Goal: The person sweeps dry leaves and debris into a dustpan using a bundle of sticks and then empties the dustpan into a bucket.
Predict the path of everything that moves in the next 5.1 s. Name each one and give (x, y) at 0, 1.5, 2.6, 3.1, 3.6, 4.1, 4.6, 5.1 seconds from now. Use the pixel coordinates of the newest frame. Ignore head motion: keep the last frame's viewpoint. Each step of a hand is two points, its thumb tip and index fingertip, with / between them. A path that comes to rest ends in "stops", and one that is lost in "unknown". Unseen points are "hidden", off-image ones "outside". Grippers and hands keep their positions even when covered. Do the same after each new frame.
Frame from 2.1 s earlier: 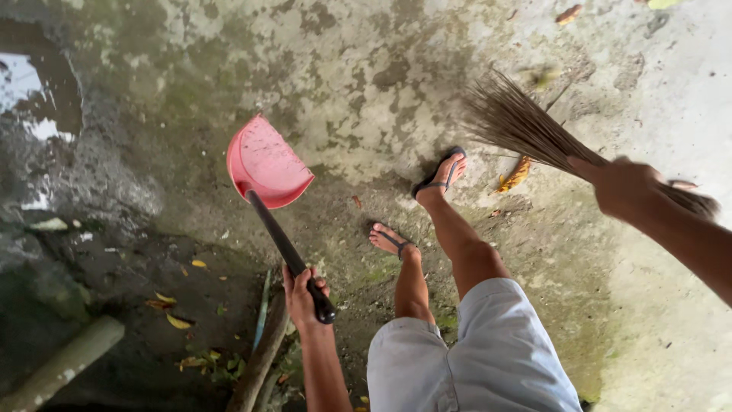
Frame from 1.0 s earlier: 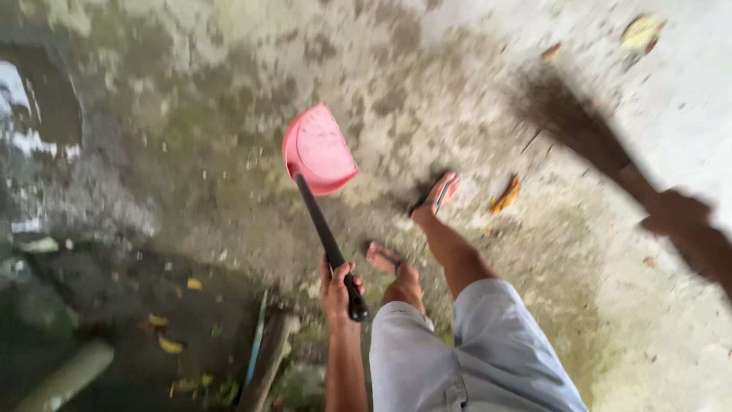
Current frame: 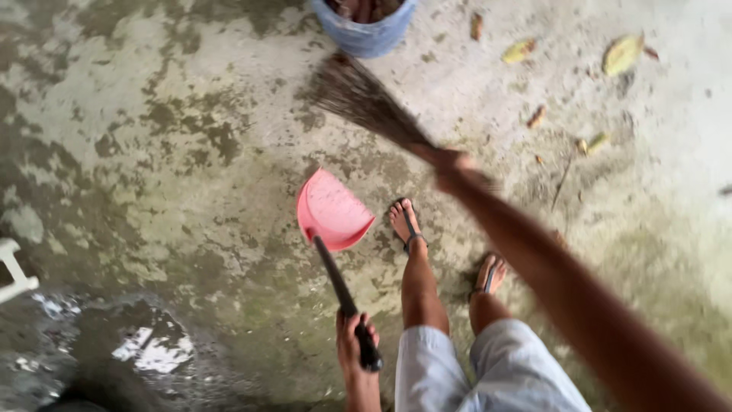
pink dustpan with black handle: (333, 215) (505, 68) (533, 29) stops
stick broom: (389, 118) (728, 136) (685, 158) (641, 30) (641, 238) (697, 303) (721, 132) (663, 301)
blue bucket with wire handle: (364, 21) (364, 21) (364, 21) outside (436, 49) (500, 101) (593, 125) (702, 111)
left hand: (357, 317)/(346, 305) (538, 80)/(524, 83) outside/(313, 20) outside outside/(416, 10) (516, 68)/(503, 94) (676, 90)/(661, 117) outside
right hand: (432, 163)/(434, 160) outside (677, 235)/(699, 190) (626, 119)/(644, 72) (626, 312)/(643, 270) (703, 359)/(698, 321) (685, 199)/(702, 163) (633, 359)/(659, 327)

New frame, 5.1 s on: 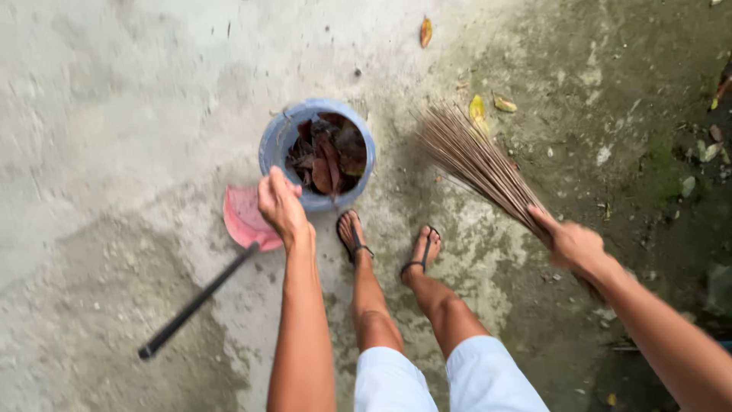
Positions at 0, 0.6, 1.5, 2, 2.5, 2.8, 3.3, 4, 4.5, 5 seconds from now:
pink dustpan with black handle: (248, 220) (248, 220) (262, 215) (370, 176) (414, 146) (419, 143) (412, 150) (405, 166) (390, 167) (390, 162)
stick broom: (503, 189) (481, 229) (413, 174) (525, 204) (652, 244) (633, 227) (620, 219) (614, 109) (536, 226) (593, 338)
blue bucket with wire handle: (318, 154) (305, 79) stops
left hand: (273, 170)/(284, 181) (221, 209)/(200, 205) (221, 293)/(239, 293) (334, 241)/(330, 241) (397, 183)/(405, 193) (410, 177)/(418, 188) (408, 175)/(418, 185) (387, 187)/(397, 197) (389, 192)/(393, 200) (374, 192)/(374, 202)
right hand: (554, 250)/(529, 206) (466, 228)/(466, 231) (399, 184)/(402, 183) (503, 203)/(520, 199) (624, 256)/(641, 259) (625, 251)/(629, 243) (597, 223)/(585, 229) (589, 171)/(613, 140) (573, 290)/(554, 240) (568, 364)/(588, 360)

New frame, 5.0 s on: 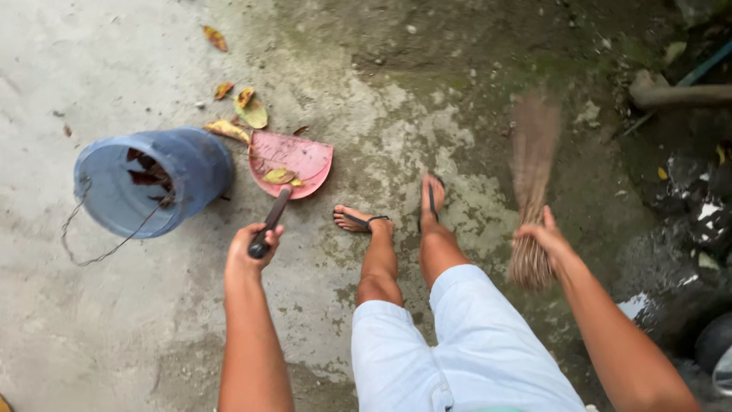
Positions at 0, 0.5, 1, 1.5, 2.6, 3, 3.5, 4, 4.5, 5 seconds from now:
pink dustpan with black handle: (289, 167) (302, 172) (295, 186) (282, 185) (279, 168) (286, 181) (297, 193) (301, 210) (223, 236) (58, 409)
stick broom: (532, 189) (398, 230) (383, 174) (372, 171) (271, 69) (265, 128) (258, 145) (342, 167) (357, 163) (245, 214)
left hand: (264, 224)/(276, 228) (270, 230)/(282, 233) (256, 240)/(271, 243) (282, 241)/(295, 242) (318, 223)/(329, 218) (320, 225)/(331, 220) (336, 229)/(341, 229) (355, 213)/(362, 210) (393, 272)/(369, 264) (323, 326)/(279, 346)
right hand: (518, 232)/(546, 208) (409, 272)/(416, 234) (395, 227)/(393, 178) (426, 205)/(390, 158) (327, 47)/(274, 43) (324, 113)/(289, 109) (308, 87)/(266, 120) (397, 141)/(356, 134) (519, 136)/(411, 125) (432, 182)/(321, 163)

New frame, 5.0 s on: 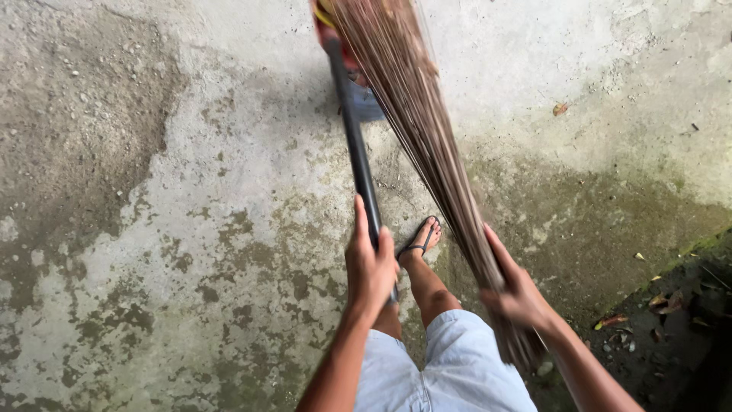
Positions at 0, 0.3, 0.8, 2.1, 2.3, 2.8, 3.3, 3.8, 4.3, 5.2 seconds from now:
pink dustpan with black handle: (336, 46) (333, 29) (352, 24) (341, 113) (329, 123) (281, 89) (336, 198) (413, 139) (522, 56) (604, 56)
stick broom: (444, 172) (434, 160) (460, 167) (499, 214) (439, 239) (506, 153) (411, 161) (578, 139) (655, 154) (649, 124)
left hand: (385, 232)/(355, 197) (375, 194)/(348, 165) (367, 214)/(350, 181) (366, 210)/(344, 184) (369, 230)/(343, 207) (344, 250)/(316, 242) (355, 285)/(353, 285) (410, 232)/(409, 230) (480, 133)/(477, 136) (567, 30)/(560, 42)
right hand: (485, 297)/(488, 225) (460, 243)/(467, 187) (499, 257)/(491, 200) (518, 283)/(528, 232) (449, 273)/(444, 283) (533, 165)/(521, 162) (445, 156)/(439, 159) (596, 150)/(580, 150) (664, 177)/(655, 170) (655, 146)/(640, 150)

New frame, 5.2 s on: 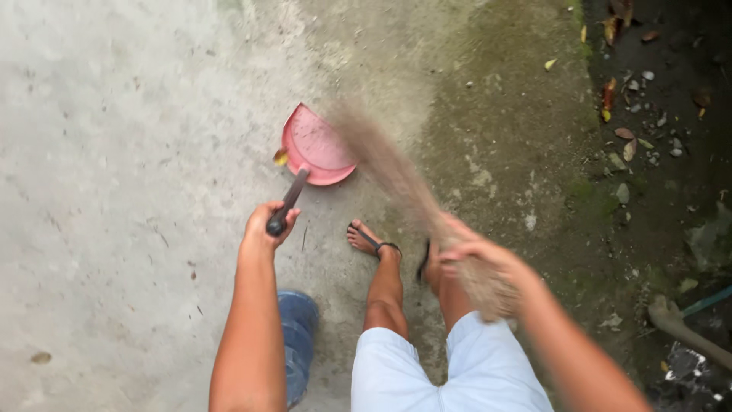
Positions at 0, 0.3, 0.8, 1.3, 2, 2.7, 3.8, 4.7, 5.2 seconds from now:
pink dustpan with black handle: (316, 149) (329, 120) (350, 79) (344, 34) outside outside outside outside outside
stick broom: (421, 206) (601, 120) (477, 88) (443, 25) outside outside outside outside outside
left hand: (280, 202)/(291, 208) (285, 188)/(289, 188) (306, 123)/(319, 132) (301, 84)/(308, 93) outside outside outside outside outside
right hand: (454, 252)/(447, 213) (567, 144)/(583, 140) (516, 126)/(501, 97) (461, 75)/(458, 40) outside outside outside outside outside

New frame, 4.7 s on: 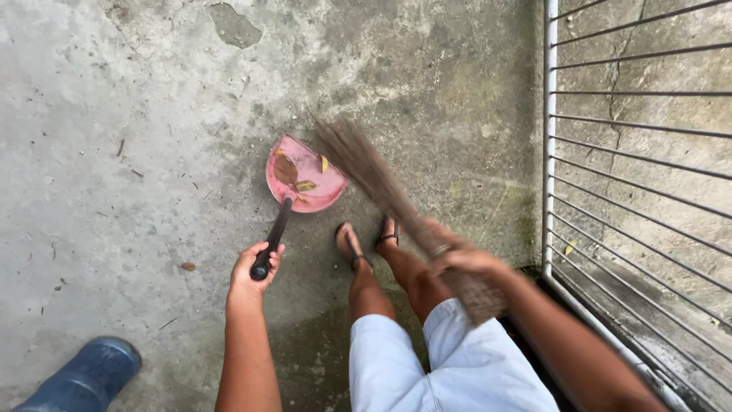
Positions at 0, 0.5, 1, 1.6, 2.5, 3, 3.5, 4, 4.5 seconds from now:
pink dustpan with black handle: (303, 179) (291, 118) (288, 14) outside outside outside outside outside outside
stick broom: (403, 215) (384, 154) outside outside outside outside outside outside outside
left hand: (264, 244)/(271, 245) (254, 177)/(266, 182) (232, 84)/(245, 95) (216, 39)/(234, 53) outside outside outside outside outside
right hand: (434, 264)/(422, 218) (414, 194)/(410, 157) (457, 43)/(471, 23) outside outside outside outside outside outside

